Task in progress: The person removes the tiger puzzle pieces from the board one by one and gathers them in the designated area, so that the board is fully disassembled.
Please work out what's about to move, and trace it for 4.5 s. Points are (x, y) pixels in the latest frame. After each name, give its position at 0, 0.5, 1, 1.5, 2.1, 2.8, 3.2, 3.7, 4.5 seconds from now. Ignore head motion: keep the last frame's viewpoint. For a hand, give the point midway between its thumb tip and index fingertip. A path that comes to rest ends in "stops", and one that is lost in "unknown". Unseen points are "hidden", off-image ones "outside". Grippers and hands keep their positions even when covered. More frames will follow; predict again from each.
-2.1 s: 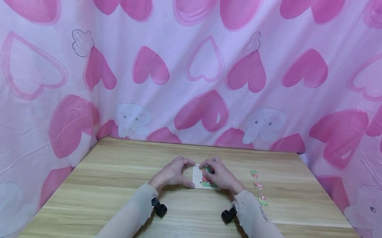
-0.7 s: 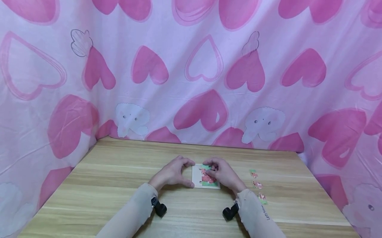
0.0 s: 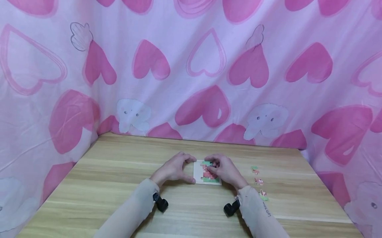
green and orange puzzle piece: (206, 164) (206, 163) (210, 158) (233, 150) (246, 157) (242, 167) stops
right hand: (207, 165) (207, 165) (210, 160) (234, 152) (249, 158) (246, 167) (245, 169) stops

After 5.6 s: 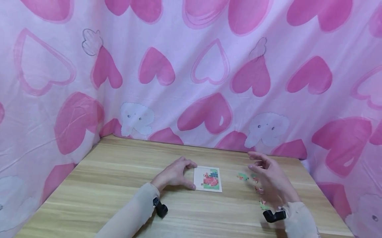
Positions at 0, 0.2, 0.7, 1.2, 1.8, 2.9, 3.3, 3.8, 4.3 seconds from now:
right hand: (250, 160) (247, 155) (229, 153) (215, 165) (208, 175) stops

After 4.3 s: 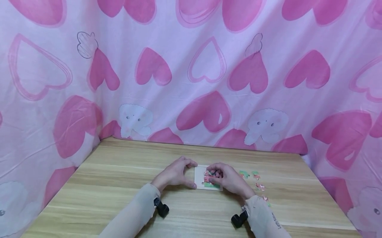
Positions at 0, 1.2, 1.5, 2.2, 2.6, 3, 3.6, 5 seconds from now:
orange tiger face puzzle piece: (208, 176) (231, 161) (248, 165) (248, 180) (247, 184) stops
right hand: (208, 176) (231, 163) (248, 165) (251, 181) (250, 185) (249, 185) (249, 185) (252, 180)

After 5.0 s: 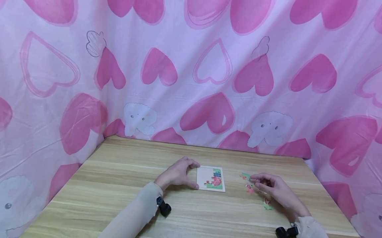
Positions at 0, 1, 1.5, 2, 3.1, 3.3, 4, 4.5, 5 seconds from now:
right hand: (255, 182) (230, 156) (217, 170) (213, 177) (211, 187) stops

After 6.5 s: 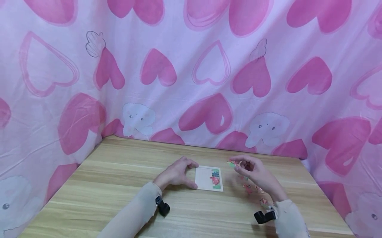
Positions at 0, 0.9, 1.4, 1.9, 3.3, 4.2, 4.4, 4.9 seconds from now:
green-edged puzzle piece with orange tab: (232, 164) (248, 189) (249, 197) (248, 200) (248, 199) (248, 199) (248, 199) hidden
right hand: (234, 165) (253, 191) (252, 197) (250, 200) (258, 192) (236, 154) (227, 153) (218, 164)

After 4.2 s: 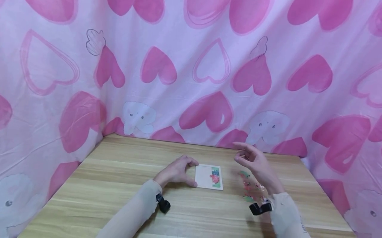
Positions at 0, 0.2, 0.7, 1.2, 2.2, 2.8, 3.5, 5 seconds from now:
green and blue corner puzzle piece: (215, 171) (215, 171) (215, 171) (215, 171) (216, 171) (215, 170) (216, 170) (231, 171)
right hand: (236, 152) (227, 152) (218, 162) (214, 173) (215, 174) (214, 171) (217, 171) (233, 172)

